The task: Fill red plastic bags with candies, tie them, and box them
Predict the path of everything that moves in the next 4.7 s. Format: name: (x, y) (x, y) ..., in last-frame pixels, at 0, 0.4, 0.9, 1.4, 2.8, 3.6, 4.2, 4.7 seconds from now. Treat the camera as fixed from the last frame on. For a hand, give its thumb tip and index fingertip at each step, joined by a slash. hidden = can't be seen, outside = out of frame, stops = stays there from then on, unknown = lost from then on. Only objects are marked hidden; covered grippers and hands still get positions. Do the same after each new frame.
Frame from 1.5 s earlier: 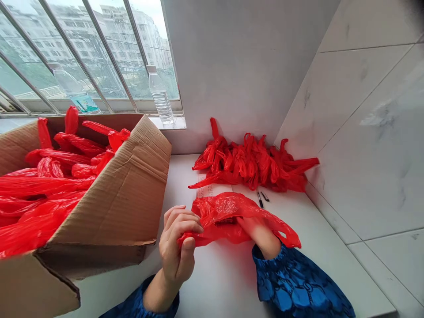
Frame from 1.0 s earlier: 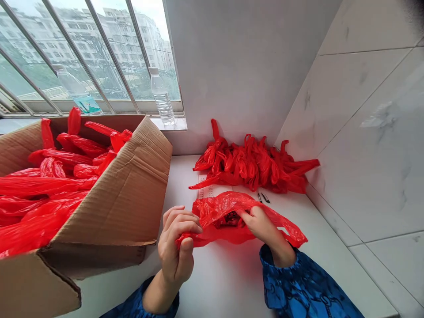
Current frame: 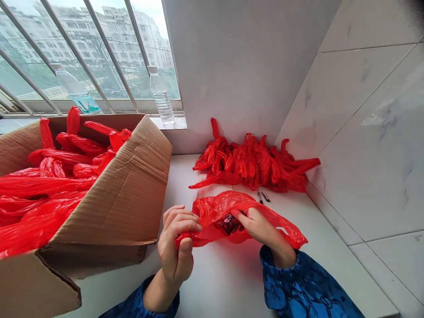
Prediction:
red plastic bag of candies: (229, 219) (228, 219) (231, 221) (240, 254) (228, 236) (222, 234) (222, 226) (221, 260)
left hand: (188, 239)/(200, 232) (188, 238)/(201, 231) (181, 239)/(198, 232) (79, 278)/(144, 261) (221, 204)/(218, 178) (217, 202)/(218, 199) (195, 189)/(198, 190) (223, 231)/(227, 229)
right hand: (231, 209)/(237, 225) (234, 208)/(238, 222) (299, 241)/(309, 245) (351, 223)/(348, 238) (232, 198)/(220, 208) (239, 212)/(245, 221) (276, 257)/(294, 267) (230, 252)/(243, 252)

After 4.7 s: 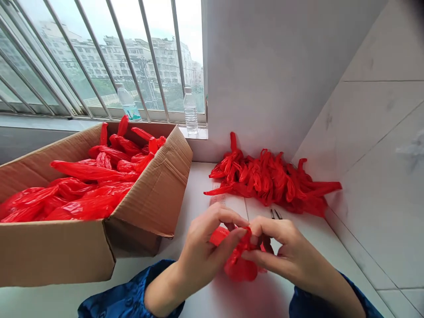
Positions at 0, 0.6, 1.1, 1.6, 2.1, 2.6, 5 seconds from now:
red plastic bag of candies: (237, 254) (280, 284) (224, 237) (228, 209) (223, 219) (223, 220) hidden
left hand: (241, 230)/(245, 227) (279, 279)/(276, 276) (230, 201)/(228, 214) (227, 198)/(222, 205) (224, 209)/(223, 198) (224, 210)/(223, 200) unknown
right hand: (245, 251)/(257, 253) (295, 231)/(302, 231) (225, 259)/(221, 230) (230, 212)/(229, 215) (219, 224)/(221, 197) (221, 223)/(220, 198) (234, 208)/(234, 214)

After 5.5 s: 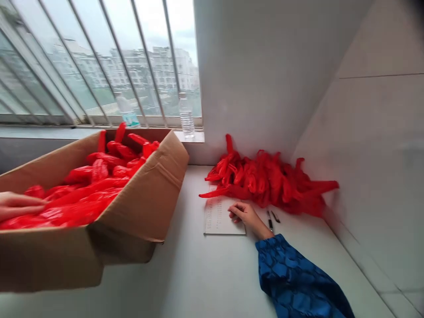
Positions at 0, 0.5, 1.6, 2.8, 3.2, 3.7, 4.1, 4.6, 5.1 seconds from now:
red plastic bag of candies: (230, 164) (230, 164) (222, 158) (225, 227) (224, 230) (220, 219) (222, 221) (221, 220) (226, 222)
right hand: (229, 207)/(230, 213) (230, 203)/(229, 208) (222, 148)/(222, 146) (231, 225)/(231, 215) (234, 224)/(229, 220) (251, 219)/(245, 209) (232, 221)/(228, 218) (246, 221)/(252, 205) (281, 210)/(276, 204)

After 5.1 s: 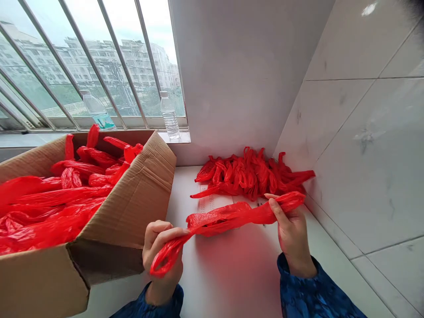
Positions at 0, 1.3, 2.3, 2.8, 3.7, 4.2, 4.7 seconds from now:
red plastic bag of candies: (222, 219) (224, 222) (217, 239) (223, 234) (219, 228) (216, 226) (217, 230)
left hand: (183, 234)/(187, 234) (178, 238)/(172, 234) (177, 247)/(176, 229) (185, 251)/(167, 222) (187, 248)/(176, 225) stops
right hand: (271, 201)/(266, 196) (300, 211)/(298, 202) (226, 235)/(225, 231) (224, 235)/(214, 224) (210, 213)/(211, 214) (210, 215)/(208, 213) (205, 234)/(203, 225)

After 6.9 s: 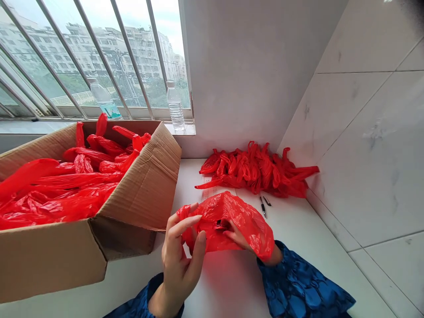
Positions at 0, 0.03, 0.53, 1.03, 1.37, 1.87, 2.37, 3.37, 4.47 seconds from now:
red plastic bag of candies: (229, 223) (229, 224) (231, 219) (232, 222) (232, 221) (232, 221) (232, 222) (228, 224) (239, 209)
left hand: (200, 233)/(198, 220) (200, 233)/(199, 220) (201, 224)/(210, 213) (213, 221)/(213, 216) (216, 224)/(219, 234) (217, 224)/(219, 238) (212, 227)/(213, 234) (169, 229)/(162, 213) (238, 192)/(231, 170)

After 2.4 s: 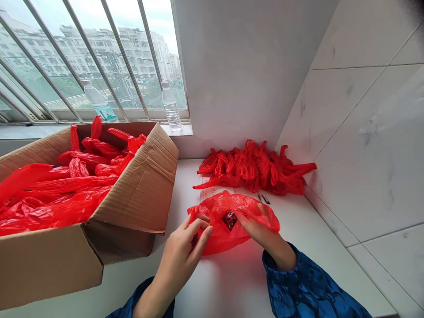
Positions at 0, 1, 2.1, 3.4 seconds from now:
red plastic bag of candies: (229, 222) (225, 225) (234, 209) (228, 203)
left hand: (209, 228)/(211, 235) (164, 231)/(158, 216) (234, 192)/(227, 169) (206, 173)/(204, 169)
right hand: (233, 209)/(234, 218) (277, 258)/(288, 252) (242, 164)/(227, 164) (261, 204)/(280, 214)

